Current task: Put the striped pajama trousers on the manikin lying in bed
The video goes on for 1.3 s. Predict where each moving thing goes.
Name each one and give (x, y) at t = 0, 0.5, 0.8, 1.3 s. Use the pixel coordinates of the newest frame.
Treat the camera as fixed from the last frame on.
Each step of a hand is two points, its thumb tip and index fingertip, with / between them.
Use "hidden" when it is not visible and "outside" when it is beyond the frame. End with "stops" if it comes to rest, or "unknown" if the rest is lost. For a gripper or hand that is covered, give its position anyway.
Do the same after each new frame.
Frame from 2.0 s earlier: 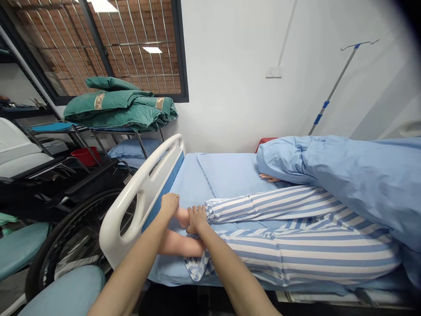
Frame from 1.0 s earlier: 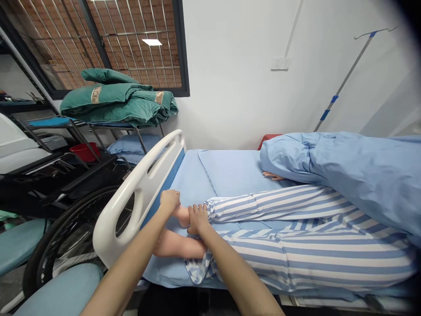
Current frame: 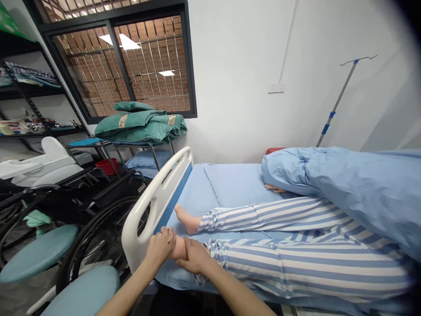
right hand: (182, 259)/(185, 238) (187, 268)/(192, 243) stops

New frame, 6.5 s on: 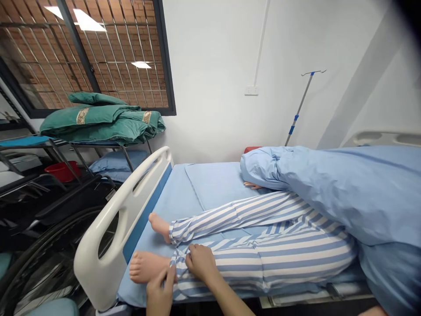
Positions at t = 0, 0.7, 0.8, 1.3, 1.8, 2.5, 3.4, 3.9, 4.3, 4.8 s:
blue and white striped pajama trousers: (280, 251) (269, 238) stops
left hand: (176, 266)/(175, 282) (188, 215)/(189, 217) (186, 214)/(187, 216) (191, 205)/(192, 212) (192, 206)/(195, 212) (202, 204)/(204, 209) (213, 201)/(214, 207) (214, 197)/(215, 202) (220, 198)/(221, 204) (221, 193)/(222, 198)
right hand: (191, 256)/(191, 254) (185, 211)/(184, 220) (186, 207)/(185, 216) (195, 202)/(192, 211) (198, 201)/(198, 210) (206, 196)/(207, 204) (215, 194)/(215, 202) (221, 195)/(219, 204) (224, 191)/(223, 199) (228, 193)/(227, 201)

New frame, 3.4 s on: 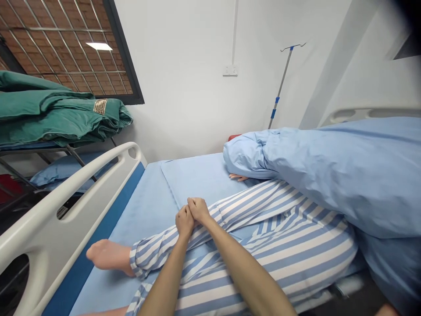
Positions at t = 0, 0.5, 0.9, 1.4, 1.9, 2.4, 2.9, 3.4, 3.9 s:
left hand: (189, 207)/(192, 215) (190, 201)/(192, 209) (198, 202)/(201, 209) (199, 195)/(200, 202) (206, 198)/(208, 207) (212, 190)/(216, 197) (218, 194)/(220, 204) (221, 186)/(224, 194) (222, 191)/(225, 199)
right hand: (190, 198)/(192, 209) (199, 198)/(198, 210) (202, 192)/(202, 203) (208, 194)/(208, 204) (209, 191)/(210, 201) (222, 187)/(220, 198) (222, 186)/(221, 196) (228, 185)/(225, 195) (226, 185)/(225, 194)

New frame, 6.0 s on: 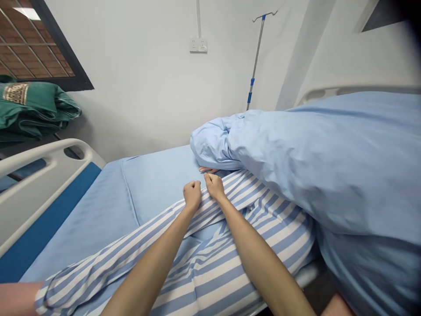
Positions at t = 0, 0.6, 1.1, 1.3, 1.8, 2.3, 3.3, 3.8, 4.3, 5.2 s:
left hand: (199, 181)/(198, 189) (205, 175)/(211, 184) (176, 186)/(180, 196) (164, 196)/(167, 208) (129, 201)/(135, 212) (75, 247)/(81, 258) (89, 244)/(99, 248) (89, 234)/(96, 245) (109, 229)/(121, 236) (134, 214)/(141, 216)

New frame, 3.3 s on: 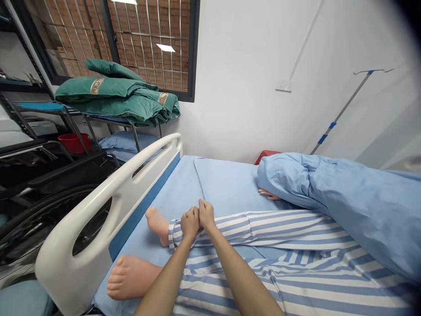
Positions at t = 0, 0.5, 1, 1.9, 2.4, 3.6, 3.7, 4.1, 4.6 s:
left hand: (196, 209)/(197, 215) (201, 203)/(202, 212) (211, 206)/(212, 215) (223, 203)/(222, 207) (229, 198)/(230, 207) (250, 202)/(250, 210) (251, 205)/(250, 211) (252, 202)/(252, 211) (263, 202)/(263, 211)
right hand: (201, 199)/(201, 210) (212, 204)/(210, 214) (217, 198)/(215, 209) (230, 196)/(228, 206) (236, 199)/(232, 209) (256, 198)/(252, 206) (258, 195)/(256, 205) (262, 200)/(258, 209) (267, 198)/(263, 207)

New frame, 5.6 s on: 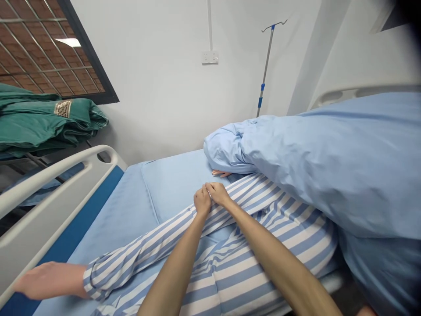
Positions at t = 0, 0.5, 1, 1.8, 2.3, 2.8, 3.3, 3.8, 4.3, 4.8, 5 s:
left hand: (204, 186)/(210, 193) (207, 181)/(214, 189) (215, 181)/(223, 188) (110, 220)/(112, 233) (113, 235)/(120, 244) (108, 235)/(116, 242) (119, 231)/(130, 236) (115, 225)/(121, 237) (132, 226)/(141, 231) (131, 217)/(138, 227) (137, 219)/(145, 226)
right hand: (206, 182)/(208, 192) (216, 181)/(218, 190) (221, 172)/(217, 179) (226, 175)/(224, 179) (214, 180)/(216, 188) (112, 235)/(115, 246) (119, 227)/(120, 240) (131, 224)/(134, 237) (129, 223)/(132, 234) (140, 216)/(141, 230) (140, 217)/(139, 229)

